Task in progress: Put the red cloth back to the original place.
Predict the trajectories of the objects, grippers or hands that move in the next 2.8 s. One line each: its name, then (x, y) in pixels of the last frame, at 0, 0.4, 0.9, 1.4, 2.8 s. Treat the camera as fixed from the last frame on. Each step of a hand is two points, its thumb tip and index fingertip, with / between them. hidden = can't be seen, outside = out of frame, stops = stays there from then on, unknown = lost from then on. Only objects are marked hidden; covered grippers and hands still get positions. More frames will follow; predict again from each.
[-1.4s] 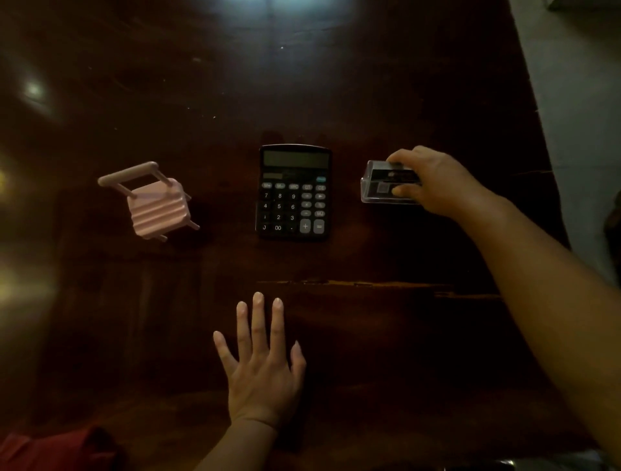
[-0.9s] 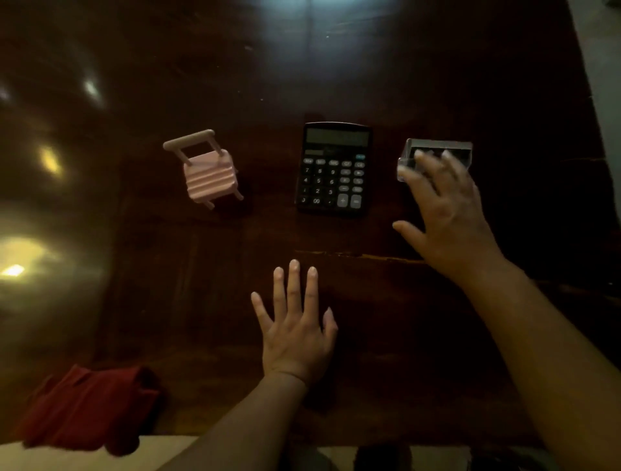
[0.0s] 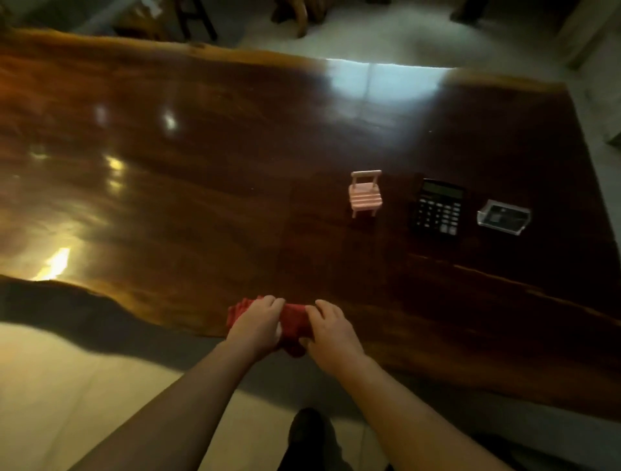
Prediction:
red cloth: (286, 322) (276, 323) (366, 330) (441, 367) outside
left hand: (285, 320)/(287, 300) (269, 336)/(277, 300) (367, 349)/(377, 308) (453, 377)/(455, 348) unknown
right hand: (301, 336)/(306, 301) (284, 342)/(281, 299) (380, 349)/(382, 308) (456, 378)/(460, 346) outside

